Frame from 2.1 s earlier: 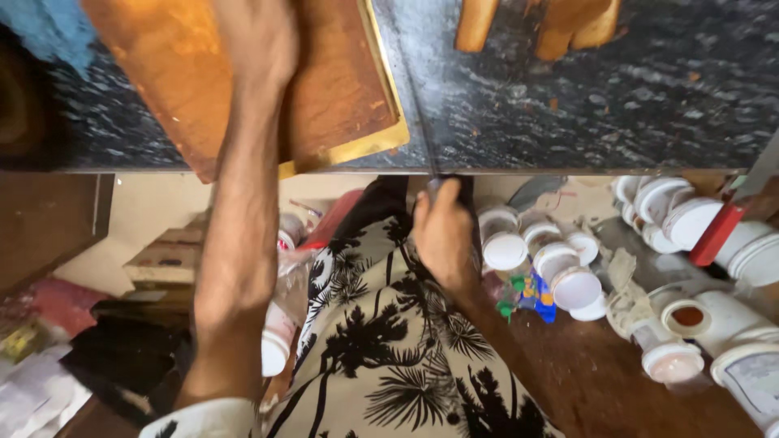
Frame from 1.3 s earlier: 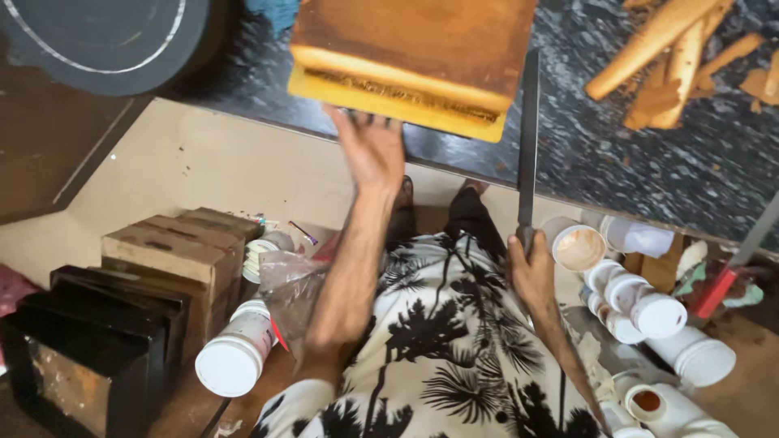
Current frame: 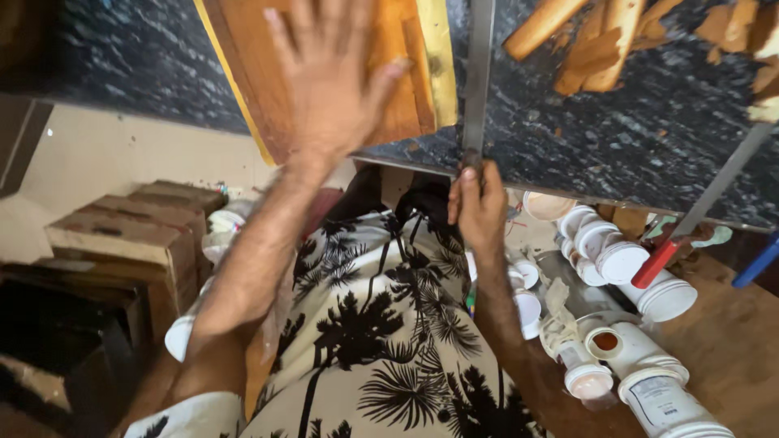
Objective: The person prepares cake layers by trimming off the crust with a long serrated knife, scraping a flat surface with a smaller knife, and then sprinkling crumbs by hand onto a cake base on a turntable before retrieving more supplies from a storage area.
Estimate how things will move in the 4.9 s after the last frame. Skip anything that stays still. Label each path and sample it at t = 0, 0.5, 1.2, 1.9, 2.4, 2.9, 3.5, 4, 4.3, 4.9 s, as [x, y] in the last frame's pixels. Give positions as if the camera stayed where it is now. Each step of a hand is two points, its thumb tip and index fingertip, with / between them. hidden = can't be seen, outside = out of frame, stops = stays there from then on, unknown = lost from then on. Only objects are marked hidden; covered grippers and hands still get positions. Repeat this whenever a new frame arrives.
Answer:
square sponge cake on gold board: [329, 55] [298, 53] [298, 53] [298, 53] [298, 53] [298, 53] [324, 26] [333, 38] [291, 66] [254, 96]
long knife with brown handle: [477, 85] [440, 98] [405, 54] [380, 26] [376, 16] [427, 191] stops
left hand: [392, 59]/outside [422, 90]/[387, 27] [411, 162]/[379, 85] [368, 20]/outside outside outside [240, 111]/[280, 102] [268, 101]/[304, 96] [240, 144]/[277, 134] [208, 186]/[225, 166]
right hand: [467, 169]/[464, 173] [436, 173]/[454, 162] [415, 121]/[409, 70] [433, 33]/outside outside [420, 65]/outside [415, 22]/outside [326, 7]/outside [371, 30]/outside [439, 54]/outside

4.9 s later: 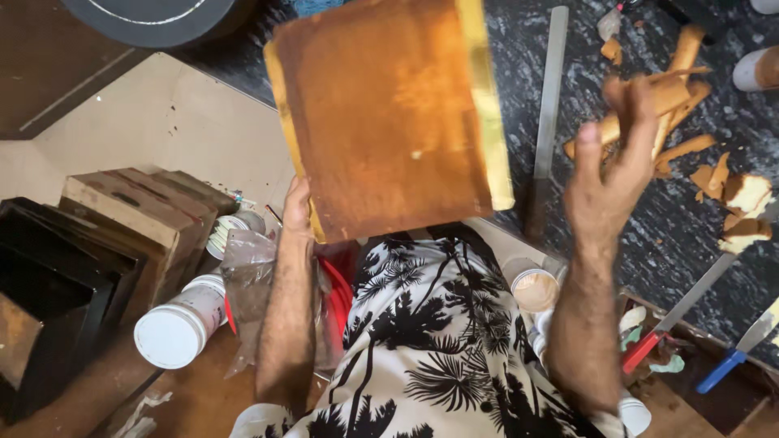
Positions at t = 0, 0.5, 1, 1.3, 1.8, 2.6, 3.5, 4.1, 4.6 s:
square sponge cake on gold board: [387, 119] [344, 115] [234, 104] [188, 64] outside hidden hidden hidden hidden
long knife with brown handle: [548, 128] [570, 154] [718, 302] [725, 297] [704, 250] [640, 195] [651, 85] [595, 70] [629, 170]
pile of cake crust trimmings: [663, 116] [663, 116] [663, 116] [663, 116] [636, 144] [531, 87] [519, 55] [502, 86] [538, 103]
left hand: [311, 174]/[328, 164] [299, 184]/[309, 174] [262, 157]/[278, 146] [212, 110]/[233, 97] [95, 8]/outside [587, 118]/[610, 86] [516, 69]/[519, 55] [494, 25]/[474, 30] [529, 73]/[524, 46]
right hand: [589, 127]/[634, 89] [577, 254]/[612, 230] [634, 322]/[658, 332] [658, 329]/[688, 339] [649, 296]/[672, 294] [599, 260]/[617, 254] [657, 138]/[672, 114] [610, 96]/[616, 76] [609, 210]/[629, 196]

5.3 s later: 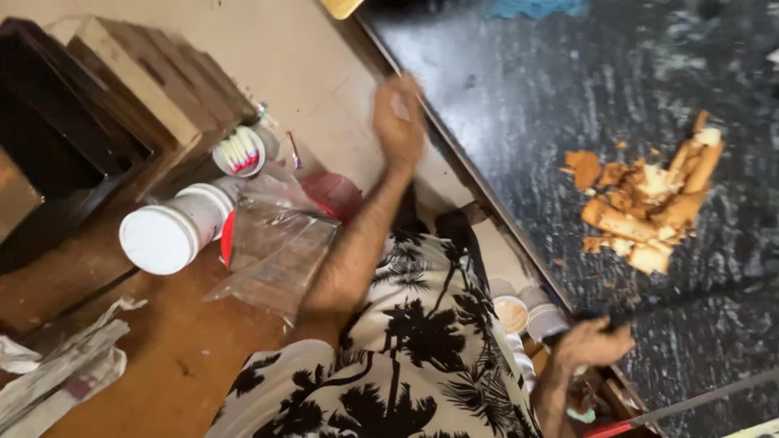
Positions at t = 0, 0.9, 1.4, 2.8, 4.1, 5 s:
square sponge cake on gold board: [341, 6] [341, 6] [341, 6] [341, 6] [341, 6] outside
long knife with brown handle: [682, 301] [715, 252] [728, 161] [666, 271] [509, 250] [631, 76]
pile of cake crust trimmings: [645, 201] [672, 207] [645, 146] [483, 176] [369, 81] hidden
dark baking tray of cake scraps: hidden hidden [342, 115] [441, 191] [371, 82] hidden
left hand: [411, 86]/[409, 81] [360, 33]/[356, 47] [281, 133]/[292, 132] [383, 199]/[393, 195] [315, 95]/[330, 104] outside
right hand: [612, 312]/[624, 314] [716, 283]/[735, 270] [689, 179]/[696, 164] [680, 334]/[696, 329] [544, 302]/[538, 270] [542, 20]/outside

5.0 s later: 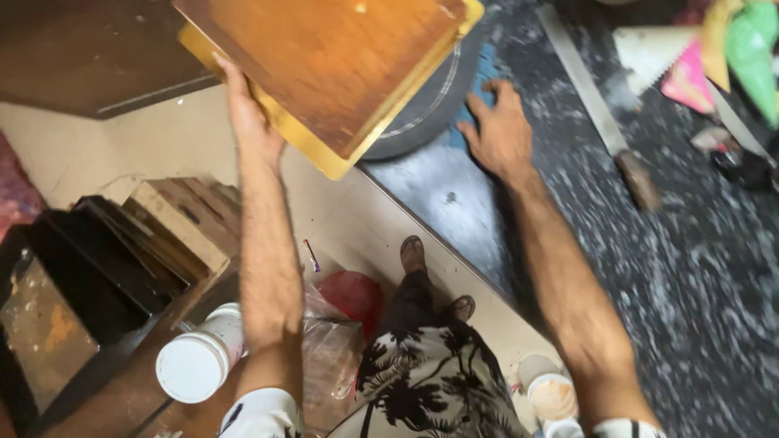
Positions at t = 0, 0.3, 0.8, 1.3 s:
square sponge cake on gold board: [331, 55] [302, 40] [346, 153] [529, 198]
long serrated knife with red handle: outside outside [774, 435] [665, 363]
left hand: [216, 71]/[246, 46] [224, 137]/[234, 114] [298, 248]/[307, 227] [457, 240]/[472, 237]
right hand: [465, 130]/[476, 97] [582, 258]/[600, 239] outside [564, 402]/[557, 406]

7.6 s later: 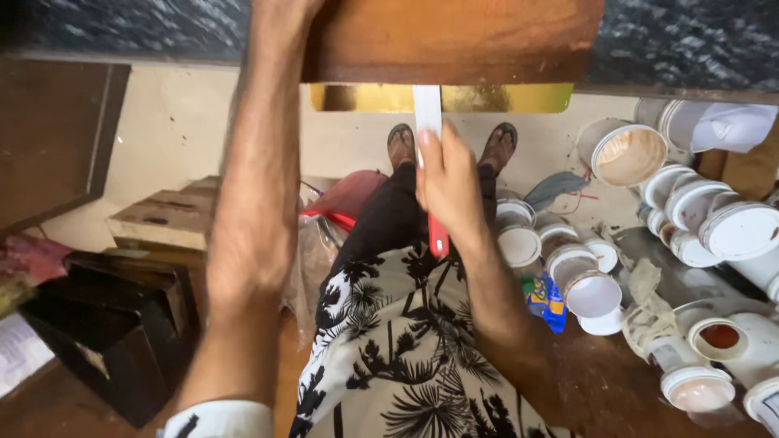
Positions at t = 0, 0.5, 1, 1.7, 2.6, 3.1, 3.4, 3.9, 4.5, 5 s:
brown top cake layer: [450, 27] [450, 27] [450, 27] [450, 27] [450, 27] [402, 21] [427, 61] [272, 62] [164, 69] [152, 84]
long serrated knife with red handle: [428, 128] [410, 127] [357, 120] [317, 144] [622, 91] [708, 122] stops
right hand: [424, 137]/[414, 147] [413, 158]/[405, 170] [375, 163]/[364, 165] [350, 166]/[346, 174] [587, 213]/[592, 212] [517, 13]/outside [484, 57]/[498, 19] [324, 93]/[328, 46] [214, 94]/[242, 65] [390, 88]/[454, 20]

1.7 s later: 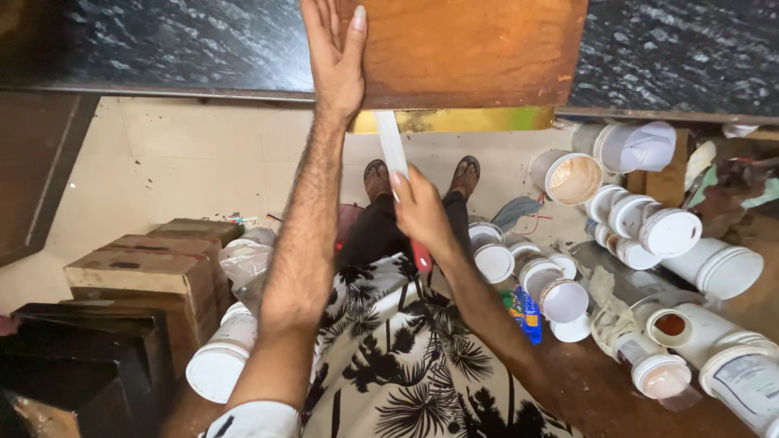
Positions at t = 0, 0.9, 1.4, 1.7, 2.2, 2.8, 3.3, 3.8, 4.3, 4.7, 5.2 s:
square sponge cake on gold board: [463, 46] [463, 46] [463, 46] [463, 46] [463, 46] [463, 46] [463, 46] [463, 46] [463, 46] [369, 81] [461, 39]
brown top cake layer: [463, 43] [463, 43] [445, 49] [471, 82] [351, 79] [224, 88] [226, 98] stops
long serrated knife with red handle: [392, 146] [637, 101] [709, 118] stops
palette knife with blue handle: hidden outside outside outside hidden hidden hidden outside outside outside [777, 168]
left hand: [365, 13]/outside [352, 64]/[286, 1] [358, 88]/[300, 27] [384, 103]/[349, 49] [249, 111]/[230, 54] [136, 87]/[126, 67] [437, 135]/[416, 63] [430, 121]/[398, 46] [233, 149]/[222, 155] [240, 167]/[273, 165] [370, 149]/[375, 145]
right hand: [394, 175]/[388, 182] [599, 208]/[601, 208] [545, 46]/[583, 18] [530, 76]/[536, 48] [400, 103]/[405, 65] [280, 108]/[304, 85] [449, 101]/[498, 50] [739, 208]/outside [769, 226]/outside outside [685, 208]/[659, 197]

